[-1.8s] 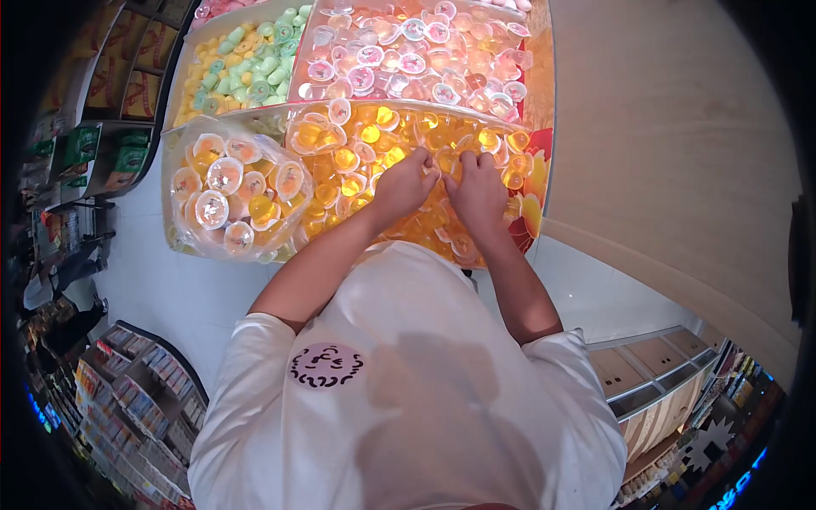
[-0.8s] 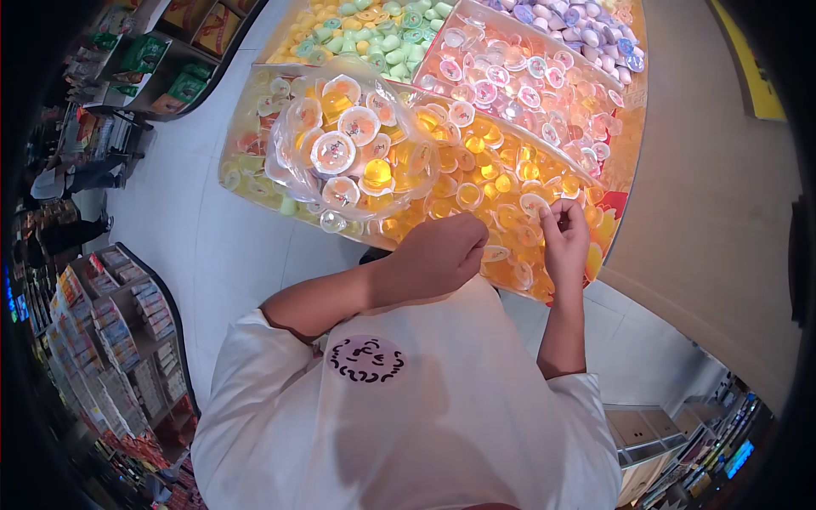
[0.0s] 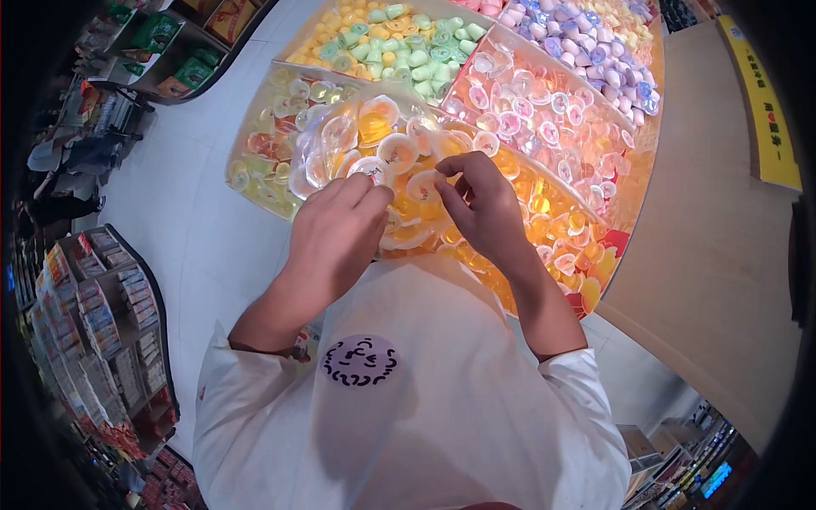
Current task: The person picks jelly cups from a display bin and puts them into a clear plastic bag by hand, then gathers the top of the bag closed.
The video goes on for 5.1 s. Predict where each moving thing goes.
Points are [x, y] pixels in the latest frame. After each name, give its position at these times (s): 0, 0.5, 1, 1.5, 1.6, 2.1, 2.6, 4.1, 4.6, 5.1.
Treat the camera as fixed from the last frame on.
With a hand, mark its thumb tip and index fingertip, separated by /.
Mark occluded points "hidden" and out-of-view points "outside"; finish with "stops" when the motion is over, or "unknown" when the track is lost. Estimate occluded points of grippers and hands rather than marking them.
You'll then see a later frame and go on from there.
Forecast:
clear plastic bag of jelly cups: [376, 159] [376, 159] [376, 159] [376, 159] [376, 159] [376, 159] [376, 159] [385, 168] [389, 172] [380, 169]
left hand: [377, 215]/[383, 202] [442, 233]/[451, 220] [491, 275]/[490, 269] [517, 275]/[520, 257] [519, 279]/[523, 258] [511, 278]/[521, 268] [513, 287]/[521, 276] [334, 153]/[309, 115] [337, 171]/[332, 128] [280, 149]/[270, 113]
right hand: [438, 186]/[444, 173] [476, 214]/[480, 200] [527, 267]/[534, 257] [536, 269]/[543, 266] [537, 268]/[544, 267] [545, 272]/[550, 274] [554, 257]/[557, 262] [438, 188]/[456, 153] [450, 197]/[445, 198] [462, 180]/[463, 209]

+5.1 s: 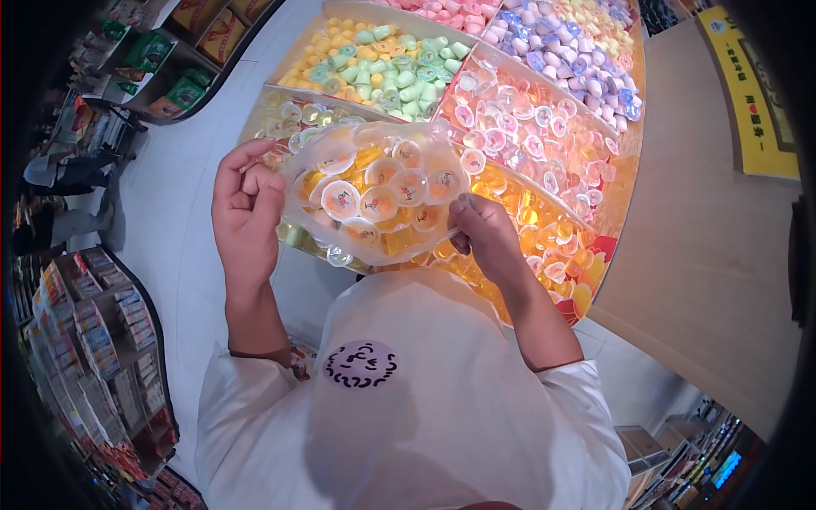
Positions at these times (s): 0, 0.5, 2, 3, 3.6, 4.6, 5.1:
clear plastic bag of jelly cups: [372, 191] [350, 185] [367, 187] stops
orange jelly cup: hidden hidden hidden [505, 252] [500, 272] hidden hidden
left hand: [279, 176]/[268, 141] [236, 190]/[225, 169] [503, 275]/[505, 258] [507, 268]/[501, 251] [499, 290]/[501, 270] [444, 344]/[442, 323] [480, 270]/[479, 264]
right hand: [450, 199]/[453, 226] [435, 208]/[447, 234] [538, 294]/[539, 290] [548, 267]/[554, 264] [543, 268]/[544, 269] [491, 222]/[492, 210] [533, 276]/[535, 272]

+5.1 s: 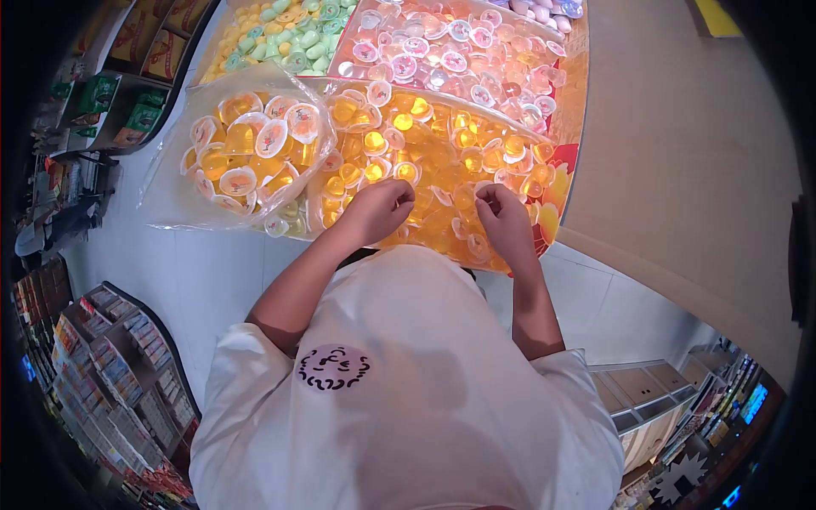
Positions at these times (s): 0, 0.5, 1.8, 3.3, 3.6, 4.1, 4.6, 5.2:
orange jelly cup: hidden hidden [392, 201] [210, 187] hidden hidden hidden hidden
orange jelly cup: hidden hidden hidden hidden hidden hidden [384, 187] [278, 229]
left hand: [409, 205]/[408, 199] [442, 210]/[440, 195] [397, 223]/[389, 178] [216, 203]/[200, 183] [295, 272]/[291, 251] [400, 179]/[413, 166] [388, 202]/[394, 177] [275, 256]/[250, 228]
right hand: [477, 203]/[481, 197] [499, 182]/[510, 160] [470, 192]/[467, 179] [299, 162]/[282, 154] [451, 149]/[450, 137] [432, 199]/[427, 187] [449, 191]/[454, 189] [356, 193]/[359, 174]

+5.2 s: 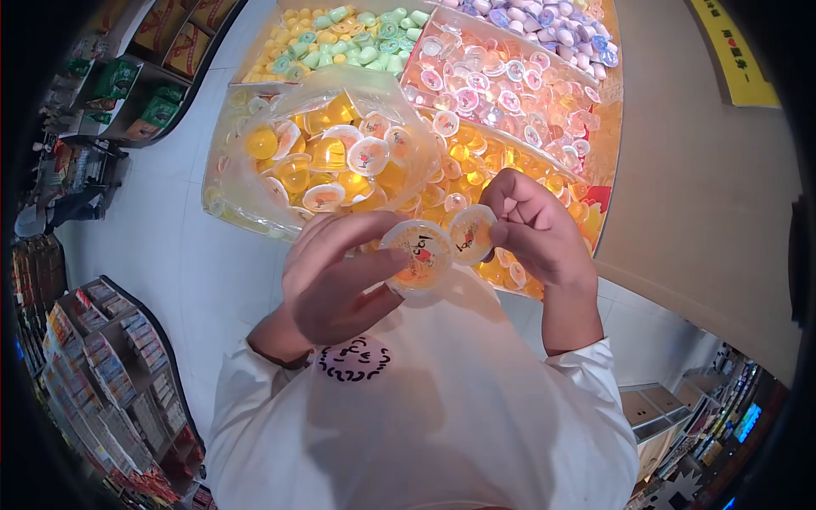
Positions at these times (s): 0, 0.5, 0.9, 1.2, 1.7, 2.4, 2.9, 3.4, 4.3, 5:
orange jelly cup: [417, 255] [281, 160] hidden hidden hidden hidden hidden hidden hidden hidden
orange jelly cup: [472, 235] [326, 155] [355, 139] [370, 143] [370, 143] [370, 143] [370, 143] [370, 143] hidden hidden
orange jelly cup: hidden hidden hidden hidden hidden hidden [447, 234] [412, 248] [288, 179] hidden
orange jelly cup: hidden hidden hidden hidden hidden hidden [507, 220] [464, 224] [346, 142] hidden
left hand: [398, 280]/[400, 252] [292, 200]/[276, 172] [322, 205]/[311, 184] [371, 255]/[366, 232] [453, 260]/[460, 246] [448, 240]/[459, 229] [447, 248]/[447, 219] [415, 269]/[411, 244] [293, 201]/[281, 173] [382, 245]/[387, 233]
right hand: [490, 229]/[492, 212] [339, 152]/[338, 133] [368, 143]/[370, 120] [397, 149]/[399, 118] [491, 230]/[490, 217] [483, 246]/[477, 232] [503, 233]/[511, 214] [454, 254]/[471, 217] [356, 168]/[344, 139] [432, 151]/[431, 122]

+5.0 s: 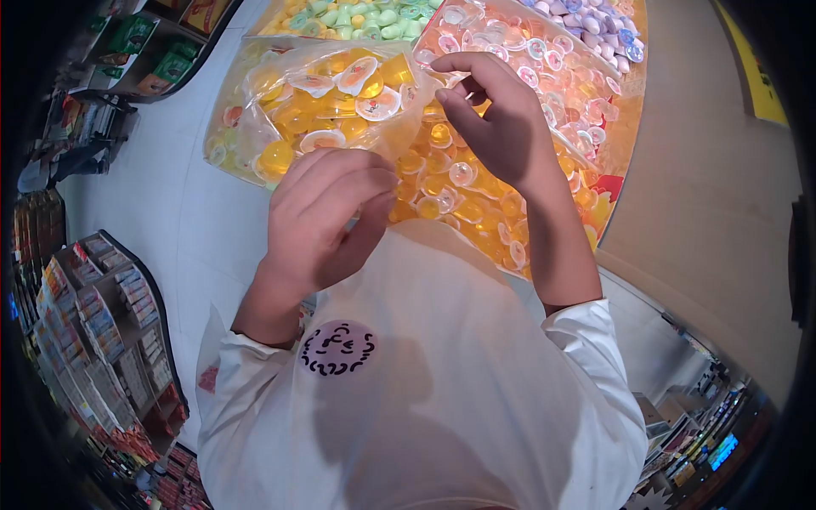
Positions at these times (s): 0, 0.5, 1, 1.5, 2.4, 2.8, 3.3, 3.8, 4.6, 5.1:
clear plastic bag of jelly cups: [331, 112] [331, 112] [331, 112] [331, 112] [315, 103] [334, 107] [338, 116] [332, 113] [330, 117] [325, 115]
orange jelly cup: [459, 88] [459, 88] [471, 108] [484, 132] [364, 112] [292, 110] [299, 114] [306, 120] stops
orange jelly cup: hidden hidden hidden [487, 199] [328, 113] [350, 114] [357, 111] [347, 120] [337, 108] [337, 108]
orange jelly cup: [275, 159] [275, 159] [275, 159] [275, 159] hidden hidden hidden hidden hidden [290, 192]
left hand: [373, 187]/[380, 173] [462, 168]/[462, 159] [465, 101]/[476, 78] [491, 141]/[491, 108] [302, 142]/[288, 113] [280, 145]/[281, 99] [277, 143]/[293, 101] [267, 141]/[269, 99] [299, 193]/[306, 173] [286, 193]/[295, 177]
right hand: [439, 100]/[441, 70] [468, 225]/[468, 206] [465, 222]/[459, 206] [485, 206]/[487, 191] [325, 128]/[326, 97] [354, 119]/[366, 93] [368, 117]/[384, 111] [371, 132]/[380, 122] [356, 138]/[375, 127] [353, 132]/[373, 126]

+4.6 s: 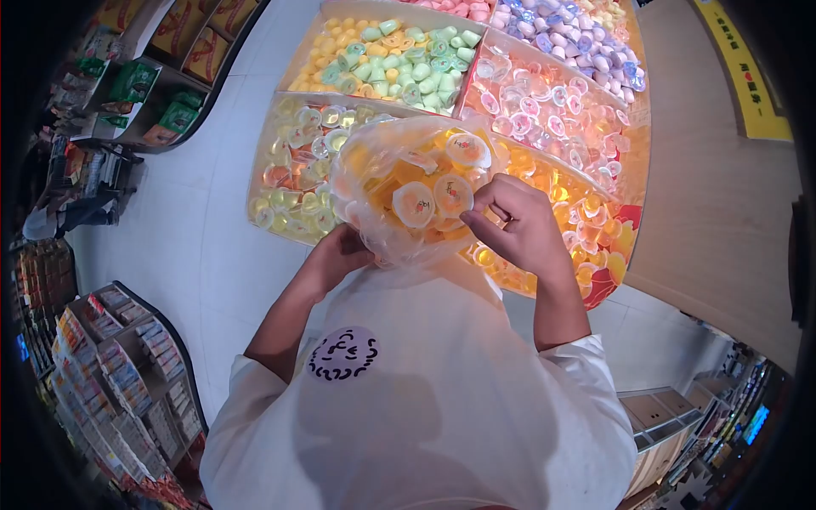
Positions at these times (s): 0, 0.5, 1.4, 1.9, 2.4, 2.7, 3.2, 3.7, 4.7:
clear plastic bag of jelly cups: [414, 191] [411, 189] [430, 180] [432, 188] [423, 189] [419, 185] [421, 185] [347, 176] [379, 182]
orange jelly cup: hidden [366, 259] [422, 199] hidden hidden hidden hidden hidden hidden
left hand: [384, 261]/[380, 239] [367, 261]/[368, 243] [406, 196]/[436, 145] [374, 175]/[367, 149] [352, 173]/[357, 154] [323, 152]/[313, 157] [350, 146]/[341, 141] [253, 139]/[279, 120] [296, 167]/[298, 181]
right hand: [465, 221]/[481, 212] [464, 217]/[481, 212] [468, 214]/[484, 218] [508, 210]/[523, 163] [484, 198]/[499, 226] [512, 197]/[515, 230] [491, 191]/[502, 224] [432, 208]/[454, 227] [461, 195]/[458, 206]

